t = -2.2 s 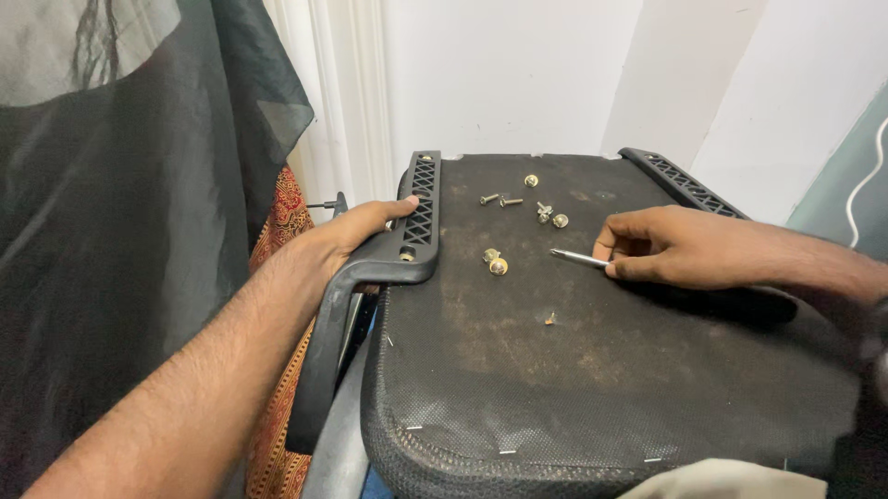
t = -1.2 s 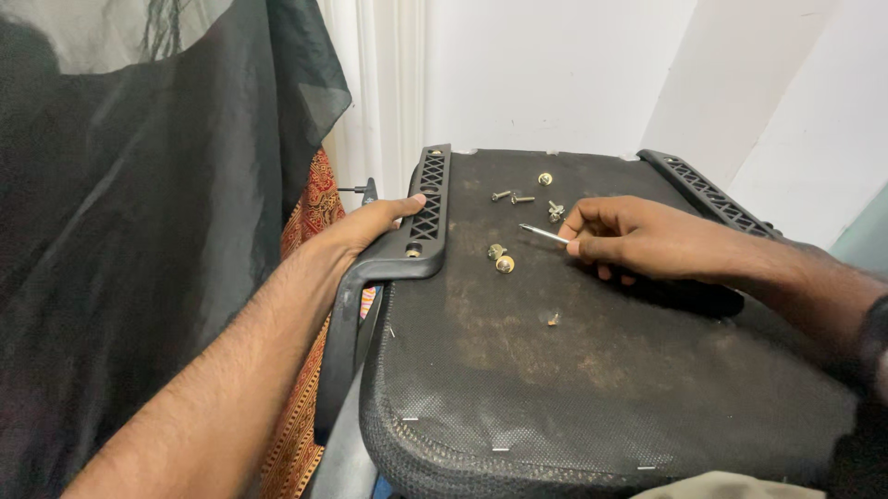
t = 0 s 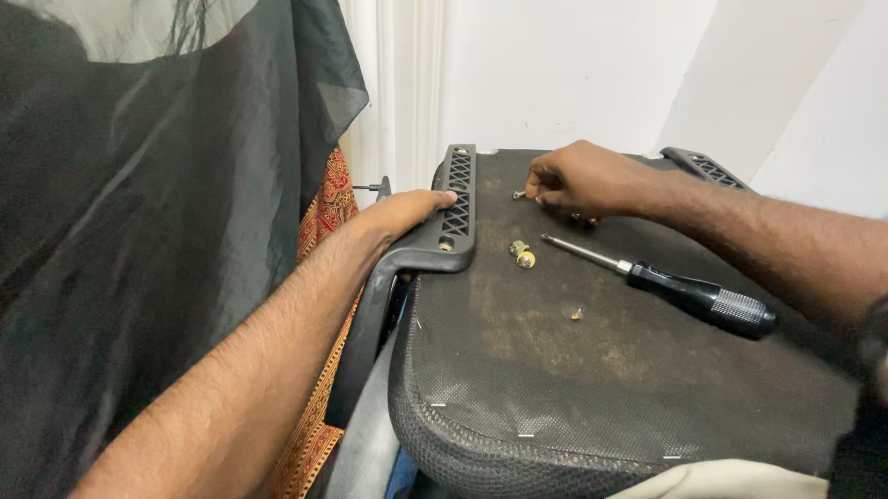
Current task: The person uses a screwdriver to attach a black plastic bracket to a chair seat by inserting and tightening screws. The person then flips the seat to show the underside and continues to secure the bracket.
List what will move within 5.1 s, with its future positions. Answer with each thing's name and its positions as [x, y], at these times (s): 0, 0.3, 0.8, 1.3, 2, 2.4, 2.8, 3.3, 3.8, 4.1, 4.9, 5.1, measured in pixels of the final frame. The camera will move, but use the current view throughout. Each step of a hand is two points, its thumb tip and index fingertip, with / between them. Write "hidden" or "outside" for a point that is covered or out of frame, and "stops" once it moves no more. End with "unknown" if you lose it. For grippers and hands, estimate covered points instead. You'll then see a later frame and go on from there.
black plastic armrest bracket: [437, 254] [441, 244] [446, 231] [442, 231] [440, 226] [440, 232] [440, 235] [444, 237] [441, 241] [435, 240] [435, 216] [431, 217]
metal screw: [538, 198] [475, 198] [453, 220] [453, 223] [452, 224] [451, 228] [451, 231] [454, 231] [448, 233] [441, 230] hidden hidden
left hand: [455, 197]/[457, 218] [456, 197]/[451, 205] [456, 176]/[458, 183] [450, 173]/[446, 179] [448, 169]/[440, 170] [449, 171]/[441, 169] [446, 175]/[445, 174] [448, 184]/[445, 180] [442, 199]/[440, 218] [419, 261]/[418, 194] [428, 227]/[421, 164] [425, 226]/[417, 166]
right hand: [541, 201]/[535, 196] [485, 181]/[478, 178] [461, 210]/[464, 200] [458, 212]/[466, 205] [453, 216]/[457, 210] [451, 223]/[461, 214] [457, 227]/[455, 215] [461, 227]/[459, 219] [459, 233]/[457, 223] [452, 230]/[450, 221] [450, 210]/[464, 205] [453, 219]/[457, 210]

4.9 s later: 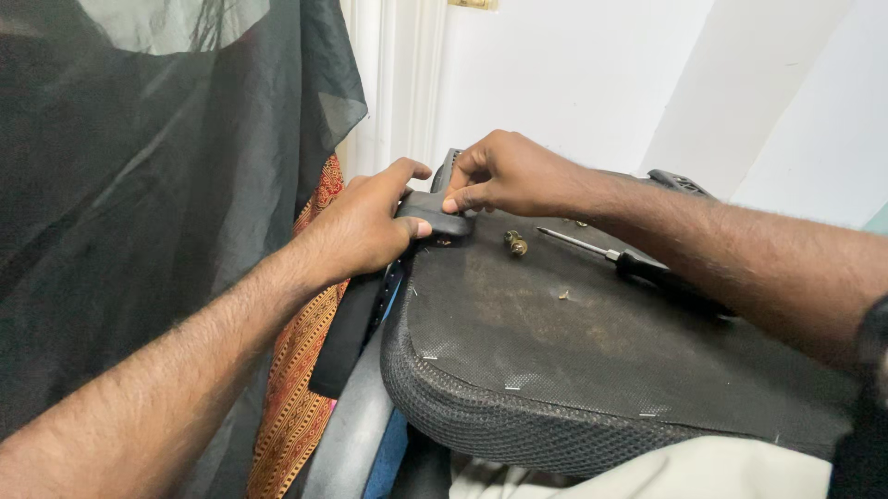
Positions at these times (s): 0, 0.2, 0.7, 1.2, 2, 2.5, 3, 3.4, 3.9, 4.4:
black-handled screwdriver: [640, 269] [640, 269] [640, 269] [640, 269] [638, 279] [603, 161] [501, 150] [482, 122] [465, 124] [446, 118]
black plastic armrest bracket: [436, 216] [431, 217] [437, 223] [434, 241] [427, 241] stops
left hand: [428, 227]/[424, 171] [425, 227]/[420, 173] [426, 236]/[421, 188] [424, 238]/[412, 211] [421, 235]/[414, 221] [423, 221]/[419, 225] [456, 199]/[461, 202] [457, 190]/[465, 193] [445, 189]/[453, 200] [423, 209]/[426, 249]
right hand: [449, 214]/[461, 210] [451, 221]/[454, 215] [465, 254]/[461, 222] [462, 248]/[449, 232] [640, 302]/[626, 258] [604, 185]/[600, 154] [514, 146]/[515, 102] [488, 94]/[511, 10] [485, 64]/[481, 12] [458, 65]/[453, 0]

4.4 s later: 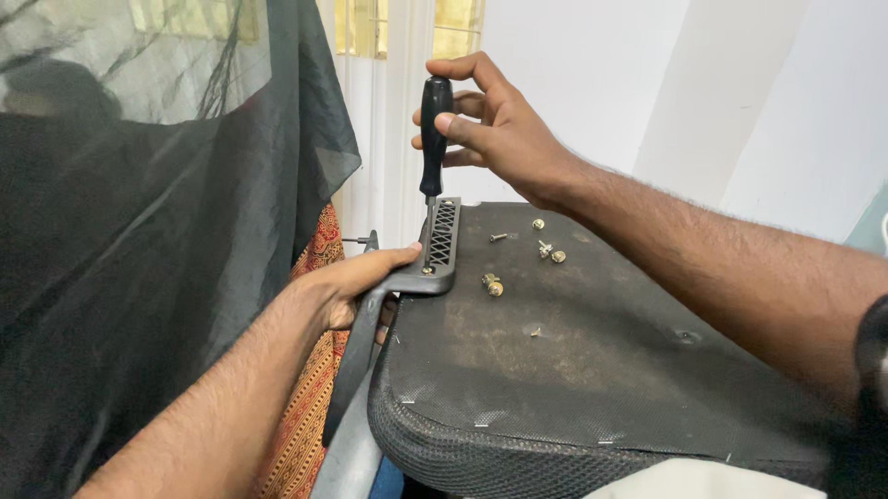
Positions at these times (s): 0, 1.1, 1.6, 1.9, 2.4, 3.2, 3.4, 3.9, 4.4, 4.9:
black-handled screwdriver: [431, 172] [456, 159] [430, 170] [428, 167] [432, 166] [428, 170] [432, 175] [437, 172] [434, 174] [413, 171]
left hand: [420, 246]/[424, 283] [426, 248]/[432, 268] [423, 258]/[433, 280] [424, 255]/[435, 278] [423, 257]/[434, 279] [421, 259]/[431, 286] [402, 226]/[398, 232] [440, 150]/[422, 143] [446, 159]/[414, 139] [401, 151]/[399, 137]
right hand: [444, 120]/[437, 67] [460, 109]/[478, 57] [431, 116]/[427, 71] [423, 112]/[426, 71] [434, 111]/[431, 73] [428, 122]/[423, 77] [424, 127]/[432, 85] [445, 113]/[431, 86] [428, 119]/[433, 84] [417, 116]/[396, 76]

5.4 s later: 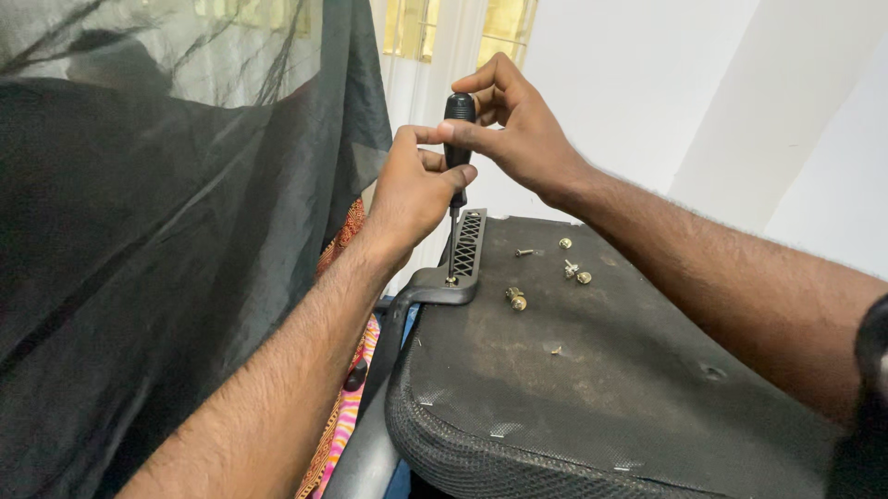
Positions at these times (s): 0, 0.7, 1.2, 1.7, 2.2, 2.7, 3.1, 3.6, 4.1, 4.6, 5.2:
left hand: [469, 171]/[441, 142] [468, 174]/[442, 149] [465, 178]/[439, 148] [466, 173]/[449, 148] [452, 179]/[448, 157] [460, 170]/[448, 158] [455, 153]/[434, 137] [461, 148]/[447, 138] [477, 155]/[464, 141] [496, 162]/[449, 141] [486, 162]/[448, 131]
right hand: [453, 126]/[461, 93] [440, 134]/[444, 99] [450, 132]/[450, 99] [464, 122]/[466, 94] [459, 128]/[451, 95] [456, 122]/[439, 95] [456, 118]/[435, 93] [465, 105]/[445, 90] [476, 98]/[449, 97] [452, 129]/[451, 105] [460, 123]/[464, 95]

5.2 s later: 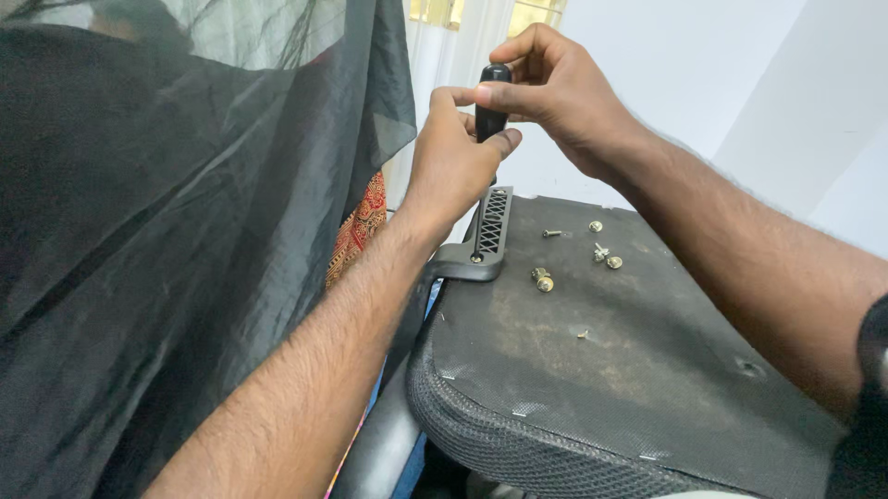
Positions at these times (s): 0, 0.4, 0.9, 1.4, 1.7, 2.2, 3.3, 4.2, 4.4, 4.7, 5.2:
left hand: [508, 137]/[470, 103] [496, 126]/[480, 109] [493, 125]/[488, 112] [498, 128]/[475, 109] [484, 117]/[471, 117] [479, 124]/[475, 112] [529, 126]/[499, 120] [540, 126]/[520, 136] [527, 141]/[500, 135] [538, 148]/[526, 155] [532, 149]/[493, 135]
right hand: [484, 92]/[489, 63] [497, 87]/[472, 62] [498, 84]/[472, 60] [503, 73]/[484, 57] [500, 94]/[489, 62] [512, 85]/[488, 59] [495, 80]/[488, 71] [508, 90]/[483, 69] [494, 96]/[497, 79] [491, 95]/[494, 90] [492, 102]/[508, 78]

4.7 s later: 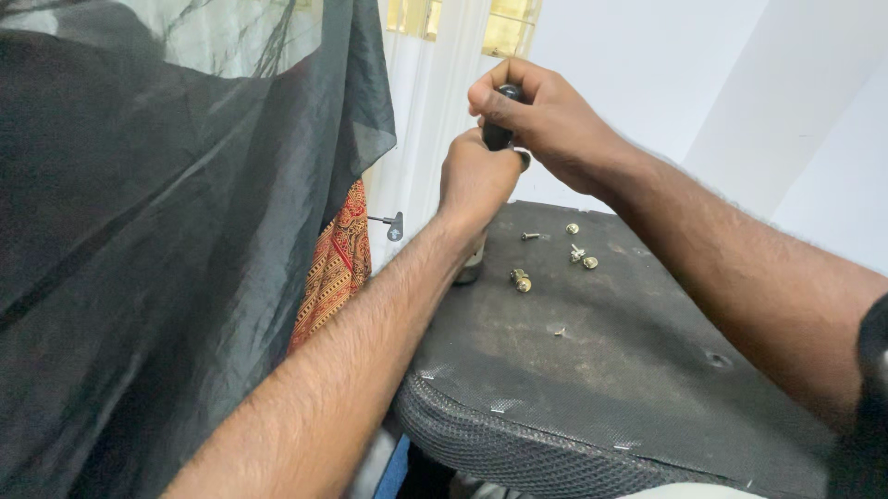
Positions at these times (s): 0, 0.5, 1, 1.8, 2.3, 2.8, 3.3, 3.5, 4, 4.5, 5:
black-handled screwdriver: [486, 166] [479, 165] [467, 168] [472, 168] [475, 165] [474, 166] [478, 168] [476, 169] [474, 172] [486, 170] [471, 169]
left hand: [520, 153]/[508, 160] [514, 154]/[476, 140] [511, 147]/[493, 153] [521, 143]/[507, 144] [516, 144]/[478, 139] [507, 145]/[483, 143] [519, 144]/[488, 135] [514, 147]/[476, 141] [520, 136]/[490, 147] [529, 154]/[484, 140] [511, 139]/[479, 142]
right hand: [472, 101]/[475, 97] [473, 108]/[489, 85] [472, 106]/[461, 79] [492, 102]/[475, 78] [469, 104]/[490, 90] [479, 117]/[468, 84] [475, 115]/[487, 91] [491, 110]/[488, 90] [483, 112]/[476, 92] [487, 113]/[498, 94] [486, 120]/[470, 89]

